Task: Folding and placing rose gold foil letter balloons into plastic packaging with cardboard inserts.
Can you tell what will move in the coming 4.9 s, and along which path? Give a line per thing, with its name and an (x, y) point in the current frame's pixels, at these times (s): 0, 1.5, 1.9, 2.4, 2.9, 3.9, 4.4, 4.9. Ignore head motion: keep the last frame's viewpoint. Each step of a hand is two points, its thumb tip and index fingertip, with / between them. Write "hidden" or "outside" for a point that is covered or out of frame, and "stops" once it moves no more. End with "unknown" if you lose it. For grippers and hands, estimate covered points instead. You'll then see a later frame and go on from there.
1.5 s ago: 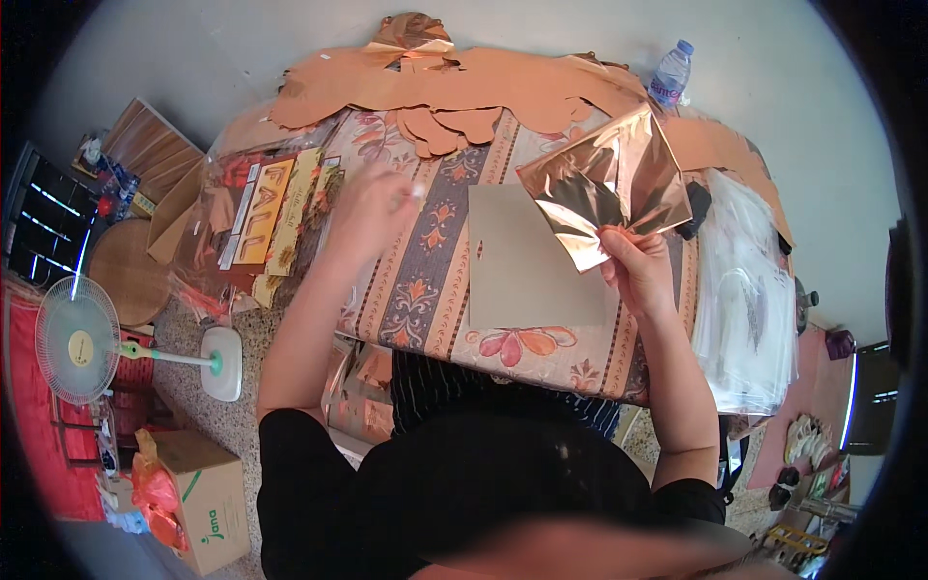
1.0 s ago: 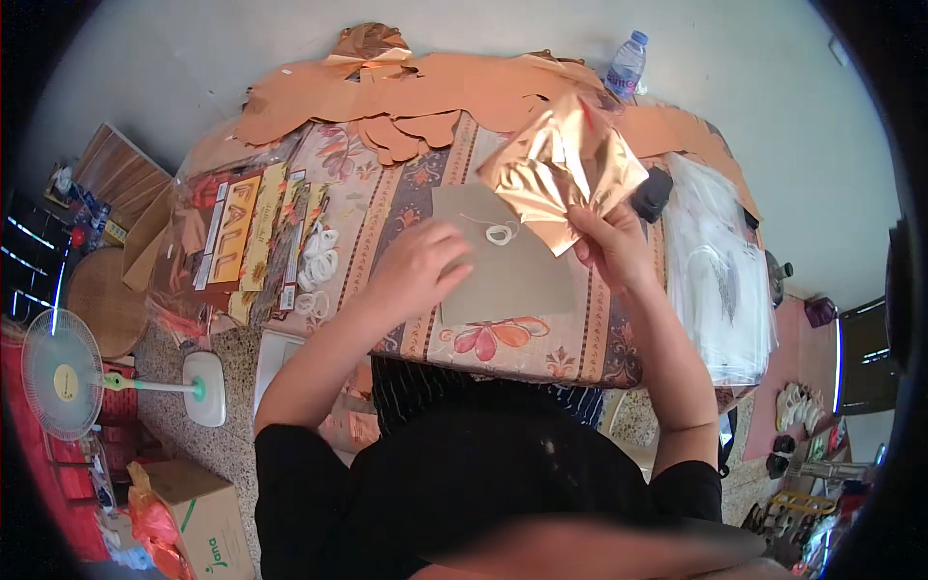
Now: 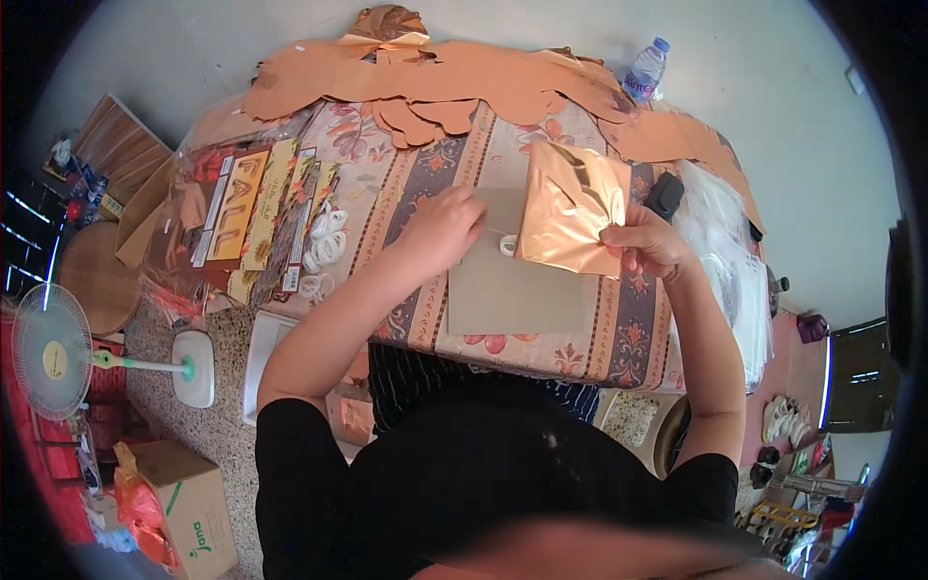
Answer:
folded rose gold foil balloon: (574, 207) (532, 248) (532, 249) (526, 255) (535, 251) (596, 268) stops
grey cardboard insert: (518, 264) (518, 264) (518, 264) (518, 264) (518, 264) (595, 275) stops
left hand: (474, 225)/(475, 216) (480, 260)/(482, 226) (507, 296)/(511, 239) (501, 302)/(497, 231) (484, 303)/(483, 224) (552, 301)/(566, 230) (519, 244)/(523, 203) (632, 269)/(639, 257)
right hand: (601, 233)/(609, 240) (557, 269)/(558, 267) (561, 271)/(564, 245) (522, 284)/(535, 213) (552, 317)/(551, 218) (573, 253)/(586, 213) (571, 256)/(589, 212) (563, 257)/(576, 216)

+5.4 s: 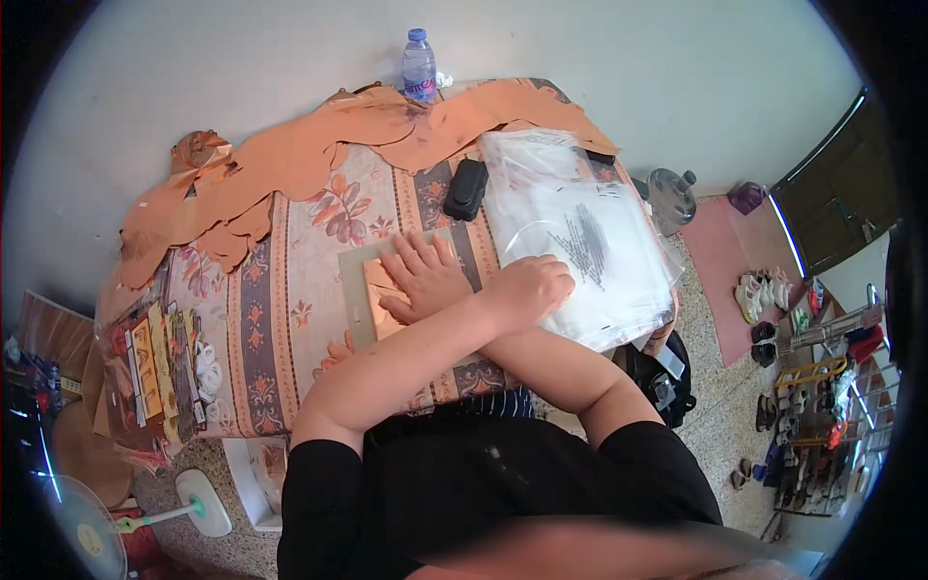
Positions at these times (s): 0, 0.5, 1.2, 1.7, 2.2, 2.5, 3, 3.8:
folded rose gold foil balloon: (402, 294) (402, 294) (402, 294) (402, 294) (405, 302) (406, 301) (377, 317) hidden
grey cardboard insert: (403, 302) (403, 302) (403, 302) (403, 302) (415, 304) (418, 301) (386, 316) hidden
clear plastic bag with warning text: (583, 258) (543, 237) (304, 349) (304, 342) (301, 335) (305, 328) (297, 337) (306, 337)
left hand: (564, 305)/(562, 295) (465, 167)/(469, 156) (250, 365)/(253, 363) (347, 356)/(337, 314) (353, 285)/(346, 265) (354, 270)/(352, 258) (343, 307)/(335, 285) (332, 324)/(320, 303)

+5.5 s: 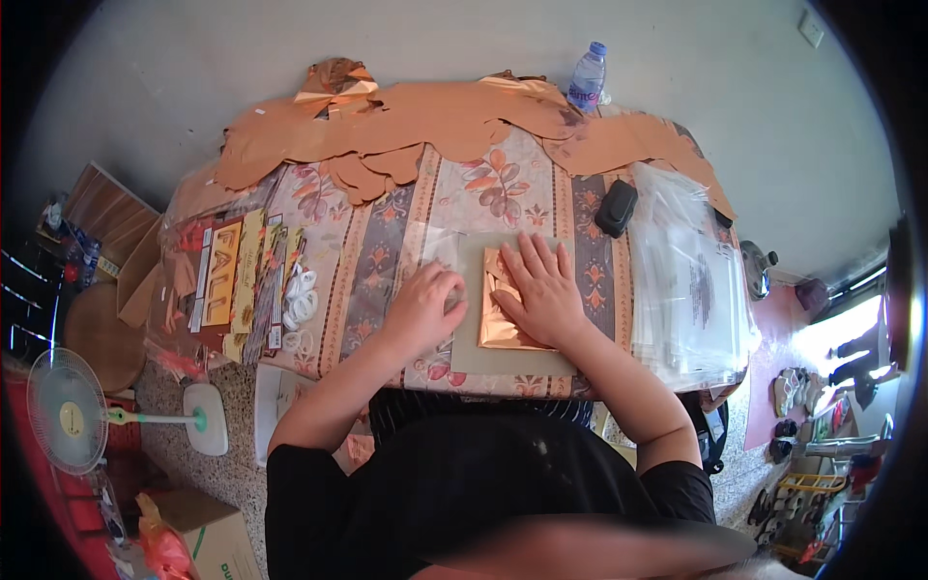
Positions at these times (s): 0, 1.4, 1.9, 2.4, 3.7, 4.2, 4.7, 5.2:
clear plastic bag with warning text: (426, 297) (424, 303) (437, 304) (450, 302) (478, 307) (478, 309) (495, 310) (493, 309)
left hand: (457, 300)/(456, 289) (447, 310)/(451, 296) (460, 309)/(462, 286) (470, 310)/(468, 293) (477, 311)/(474, 296) (499, 333)/(494, 271) (495, 345)/(490, 273) (497, 339)/(487, 268)

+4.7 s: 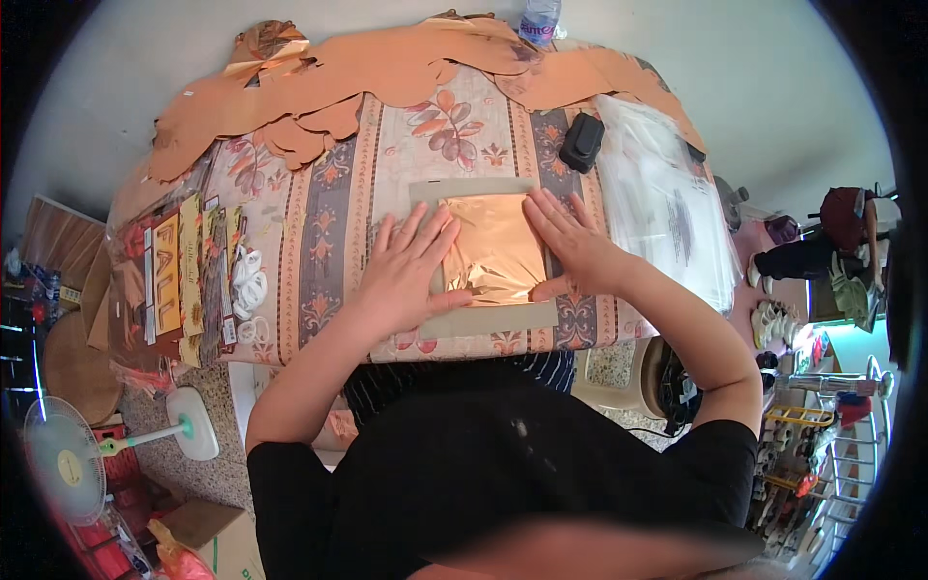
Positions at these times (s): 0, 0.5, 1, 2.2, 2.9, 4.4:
folded rose gold foil balloon: (494, 251) (493, 249) (486, 251) (453, 253) (425, 254) (435, 229)
grey cardboard insert: (486, 257) (485, 256) (478, 258) (451, 259) (417, 261) (434, 235)
clear plastic bag with warning text: (461, 261) (458, 260) (451, 262) (439, 262) (417, 263) (436, 238)
left hand: (465, 299)/(451, 221) (467, 292)/(448, 215) (480, 289)/(462, 216) (480, 293)/(471, 221) (471, 292)/(451, 225) (465, 342)/(469, 309)
right hand: (537, 301)/(530, 198) (542, 301)/(535, 198) (537, 302)/(529, 200) (501, 300)/(490, 196) (475, 307)/(465, 203) (479, 282)/(481, 274)

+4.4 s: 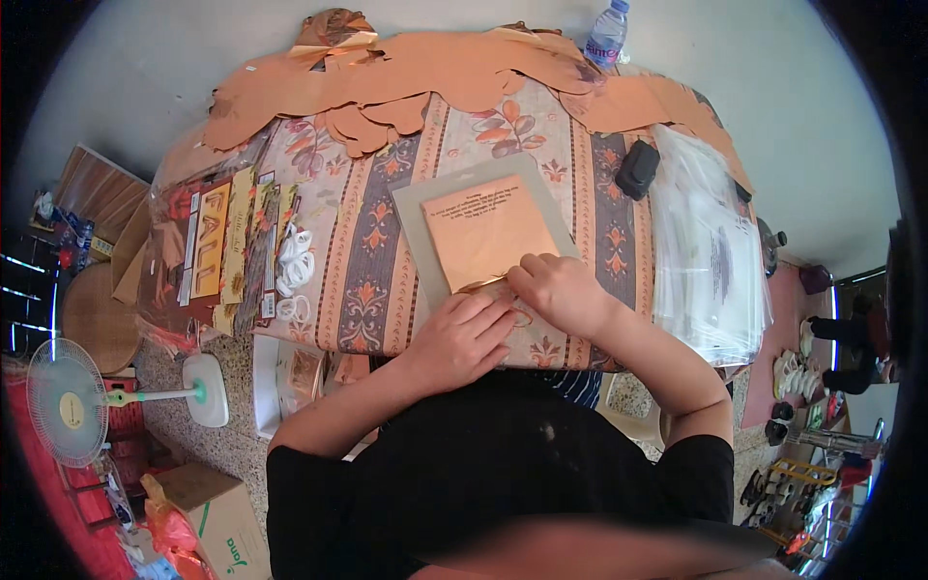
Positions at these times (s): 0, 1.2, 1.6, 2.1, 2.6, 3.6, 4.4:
folded rose gold foil balloon: (489, 235) (469, 218) (470, 218) (472, 218) stops
grey cardboard insert: (487, 241) (466, 221) stops
clear plastic bag with warning text: (489, 244) (471, 226) stops
left hand: (503, 349)/(511, 317) (503, 261)/(509, 236) (504, 263)/(505, 235) (505, 263)/(503, 251) (499, 249)/(496, 247) (468, 259)/(478, 227) (470, 260)/(481, 224)
right hand: (524, 293)/(527, 285) (622, 247)/(628, 246) (691, 193)/(693, 195) (714, 222)/(718, 227) (583, 272)/(597, 269) (552, 251)/(560, 242) (481, 309)/(477, 300)

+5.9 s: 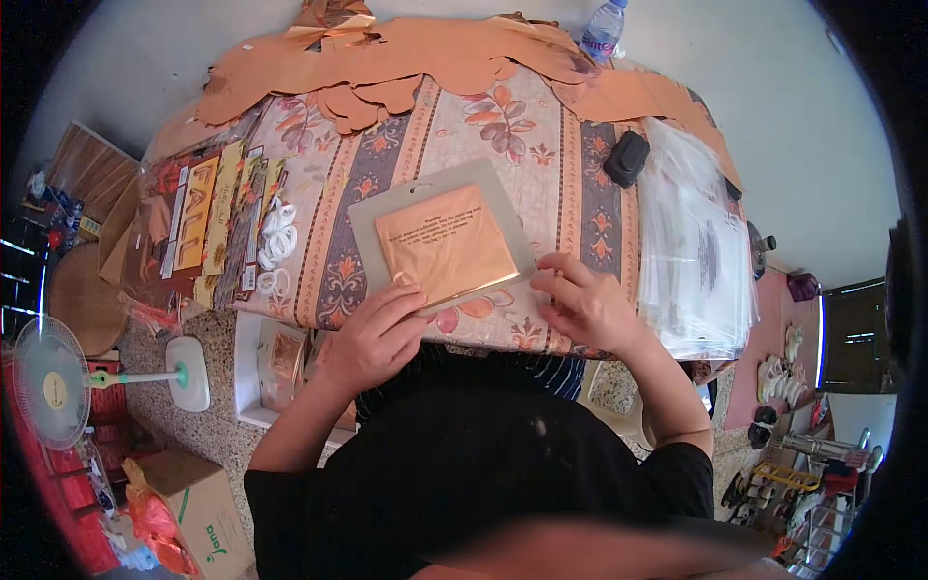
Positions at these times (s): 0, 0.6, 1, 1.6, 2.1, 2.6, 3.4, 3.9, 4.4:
folded rose gold foil balloon: (445, 246) (445, 250) (445, 249) (443, 258) (423, 274) (270, 319) (327, 401) (328, 390) (314, 394)
grey cardboard insert: (442, 241) (437, 243) (439, 243) (435, 250) (411, 259) (271, 300) (321, 397) (322, 386) (313, 392)
clear plastic bag with warning text: (444, 244) (439, 245) (440, 244) (436, 250) (411, 259) (271, 300) (321, 397) (322, 386) (313, 392)
left hand: (417, 329)/(423, 319) (412, 315)/(405, 314) (395, 304)/(387, 296) (390, 355)/(390, 354) (396, 345)/(400, 343) (284, 377)/(288, 366) (335, 431)/(336, 423) (368, 393)/(366, 393) (377, 223)/(377, 216)
right hand: (549, 309)/(543, 288) (537, 265)/(540, 262) (533, 255)/(541, 247) (522, 265)/(523, 256) (515, 279)/(514, 264) (530, 274)/(523, 263) (538, 266)/(530, 260) (539, 265)/(531, 260) (527, 269)/(520, 259)

